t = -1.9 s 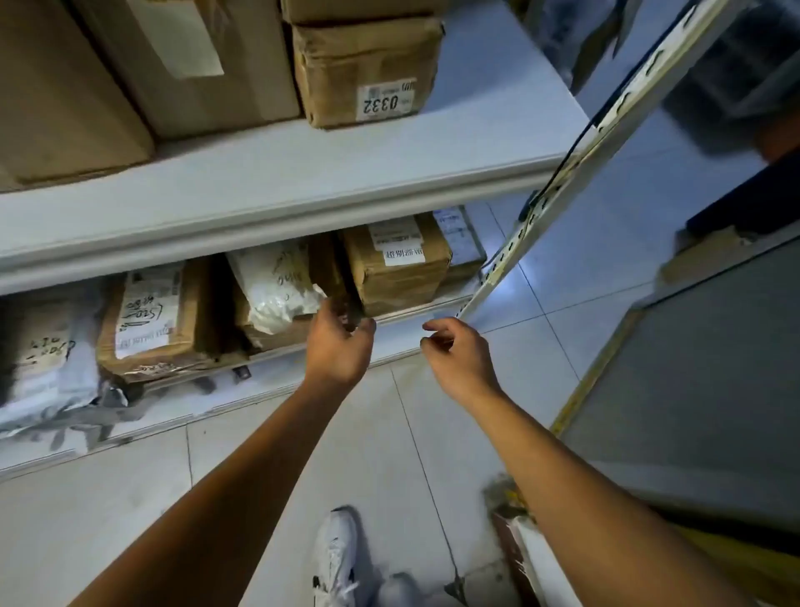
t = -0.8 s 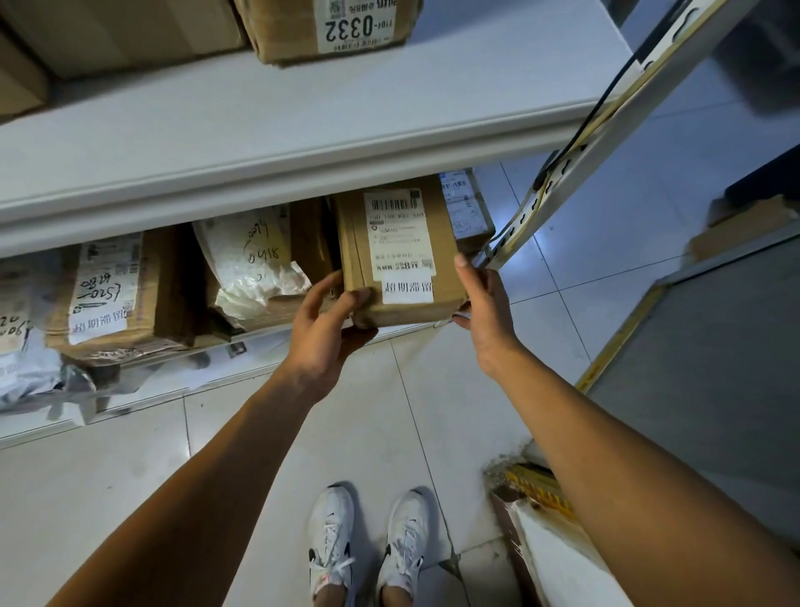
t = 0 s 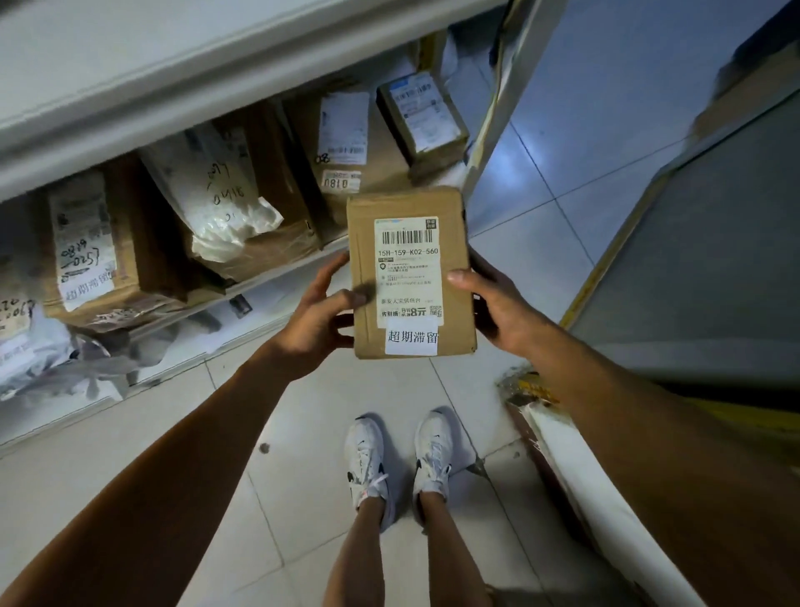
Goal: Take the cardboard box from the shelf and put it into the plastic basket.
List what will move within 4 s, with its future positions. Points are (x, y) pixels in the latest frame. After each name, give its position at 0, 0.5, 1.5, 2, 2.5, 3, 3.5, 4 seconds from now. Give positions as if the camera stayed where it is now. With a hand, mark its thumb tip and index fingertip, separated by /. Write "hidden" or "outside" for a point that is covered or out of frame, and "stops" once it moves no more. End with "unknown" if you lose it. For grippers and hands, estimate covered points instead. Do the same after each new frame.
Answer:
cardboard box with barcode label and white sticker: (410, 273) (493, 364) outside outside outside outside outside outside
left hand: (365, 302)/(356, 258) (431, 366)/(446, 319) outside outside outside outside outside outside
right hand: (445, 282)/(444, 248) (517, 388)/(532, 345) outside outside outside outside outside outside

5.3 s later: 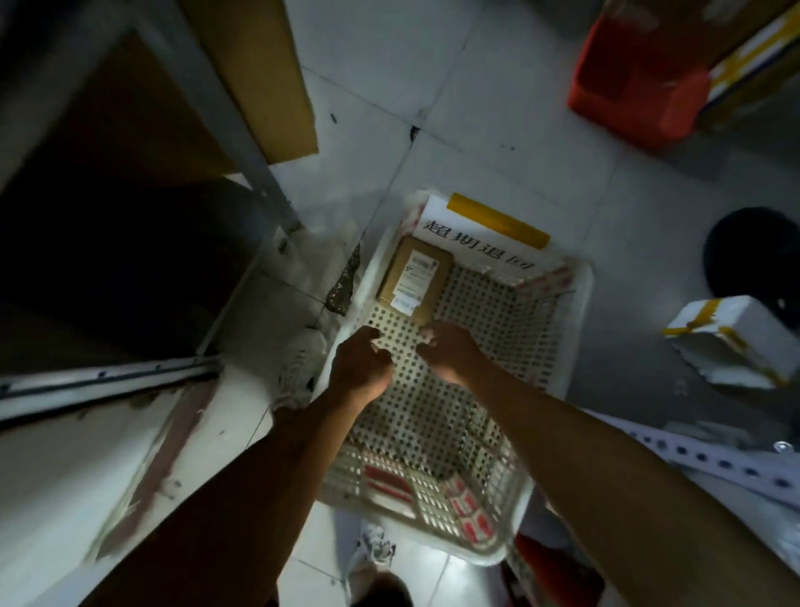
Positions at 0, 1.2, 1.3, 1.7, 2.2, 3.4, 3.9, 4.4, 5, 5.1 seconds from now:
left hand: (383, 350)/(382, 336) outside outside outside outside outside outside outside outside outside
right hand: (415, 344)/(419, 332) outside outside outside outside outside outside outside outside outside

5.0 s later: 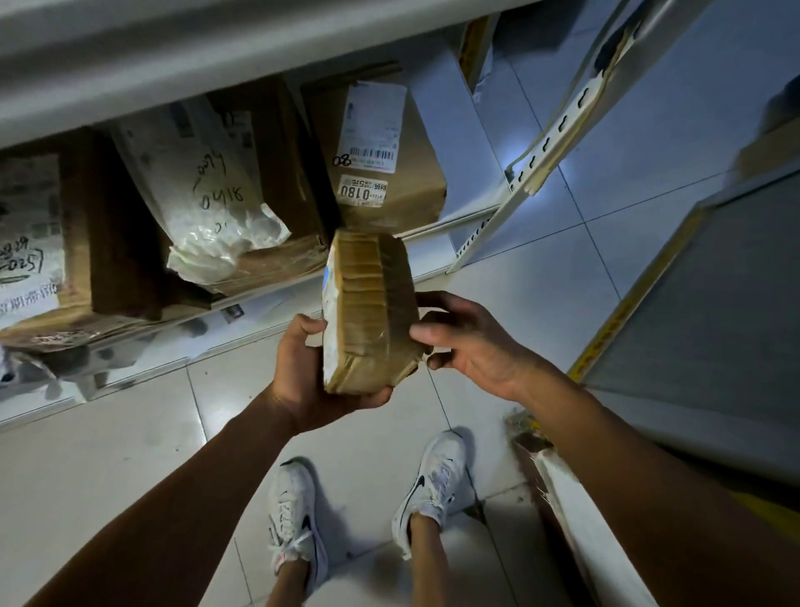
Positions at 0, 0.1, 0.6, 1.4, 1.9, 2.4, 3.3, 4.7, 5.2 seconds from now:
small taped box with blue-marked label: (369, 313) (368, 320) (416, 323) (456, 241) (465, 109) (472, 130) (471, 139) stops
flat cardboard box marked 0180: (375, 150) (375, 150) (375, 150) (375, 150) (375, 150) (375, 150) (393, 251) (435, 407) (380, 358)
left hand: (337, 326)/(396, 328) (337, 333)/(393, 334) (373, 304)/(373, 340) (427, 268)/(378, 184) (404, 254)/(387, 229) (370, 285)/(371, 269) (361, 294)/(355, 320) (367, 453)/(362, 364) (323, 393)/(344, 358)
right hand: (412, 329)/(402, 303) (410, 332)/(399, 303) (454, 284)/(432, 355) (472, 287)/(443, 290) (497, 128)/(492, 159) (470, 160)/(466, 193) (434, 293)/(455, 303) unknown

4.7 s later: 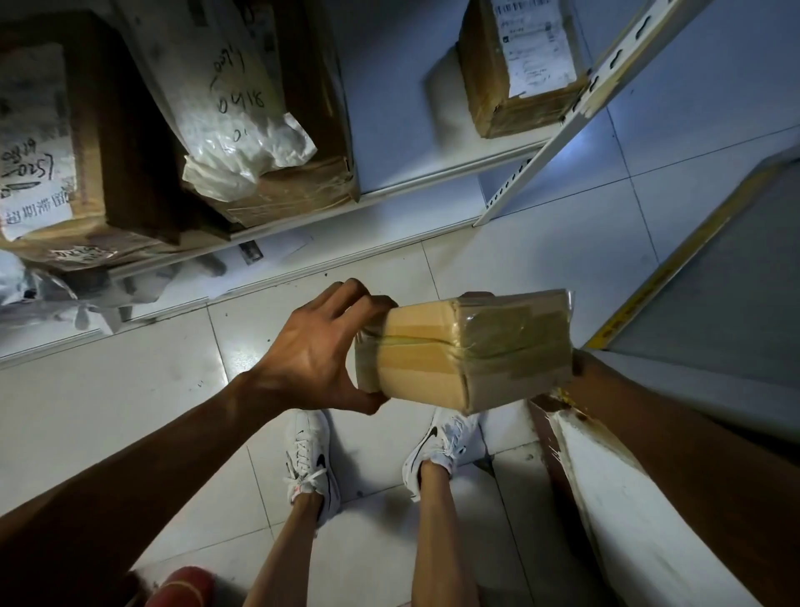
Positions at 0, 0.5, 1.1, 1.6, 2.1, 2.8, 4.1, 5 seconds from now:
flat cardboard box marked 0180: (465, 350) (410, 296) (414, 229) (431, 164) (411, 88) (390, 75) stops
white bubble mailer: (222, 88) (222, 88) (222, 88) (222, 88) (222, 88) (185, 82) (335, 280) (419, 273)
left hand: (389, 394)/(388, 303) (346, 330)/(369, 296) (395, 329)/(401, 288) (415, 258)/(412, 223) (369, 190)/(369, 178) (183, 160)/(222, 185) (344, 347)/(352, 319) (433, 378)/(409, 315)

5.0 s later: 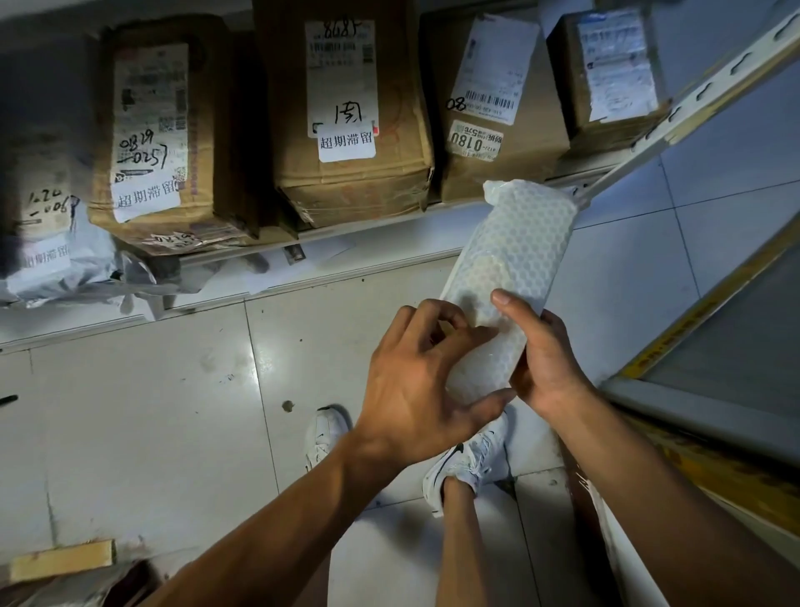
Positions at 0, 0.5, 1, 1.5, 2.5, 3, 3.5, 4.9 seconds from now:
white bubble mailer: (502, 285) (558, 233) (499, 191) (541, 63) (498, 73) (498, 73) (498, 73) hidden
large cardboard box marked 8685: (344, 100) (344, 100) (344, 100) (344, 100) (338, 98) (349, 214) (363, 218) outside
left hand: (509, 391)/(486, 326) (524, 358)/(501, 268) (497, 265)/(484, 214) (487, 145)/(485, 123) (351, 205)/(293, 206) (297, 263)/(287, 272) (304, 235)/(331, 245) outside/(554, 587)
right hand: (490, 299)/(479, 296) (525, 281)/(523, 262) (542, 276)/(533, 244) (539, 133)/(550, 138) (355, 171)/(418, 98) (399, 274)/(441, 230) (442, 212)/(431, 231) outside

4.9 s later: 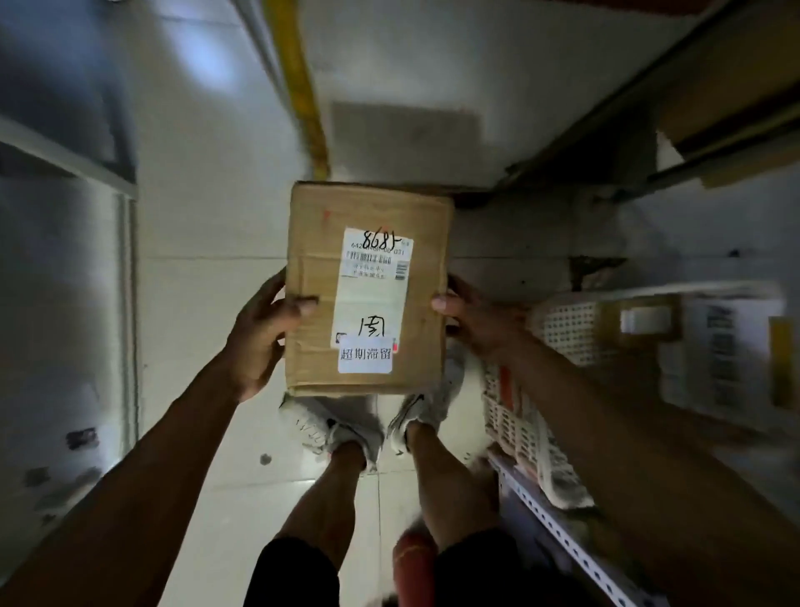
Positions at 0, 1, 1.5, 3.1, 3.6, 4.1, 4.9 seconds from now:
large cardboard box marked 8685: (369, 288) (661, 366) (630, 344) (678, 379) (625, 393) (615, 396) (653, 388)
left hand: (313, 310)/(309, 276) (654, 339)/(642, 336) (602, 327)/(599, 321) (632, 362)/(638, 362) (589, 379)/(597, 364) (598, 372)/(624, 363) (600, 351)/(610, 325)
right hand: (426, 306)/(424, 277) (624, 391)/(616, 387) (606, 367)/(598, 363) (620, 388)/(614, 388) (583, 416)/(582, 416) (588, 409)/(572, 405) (622, 391)/(610, 394)

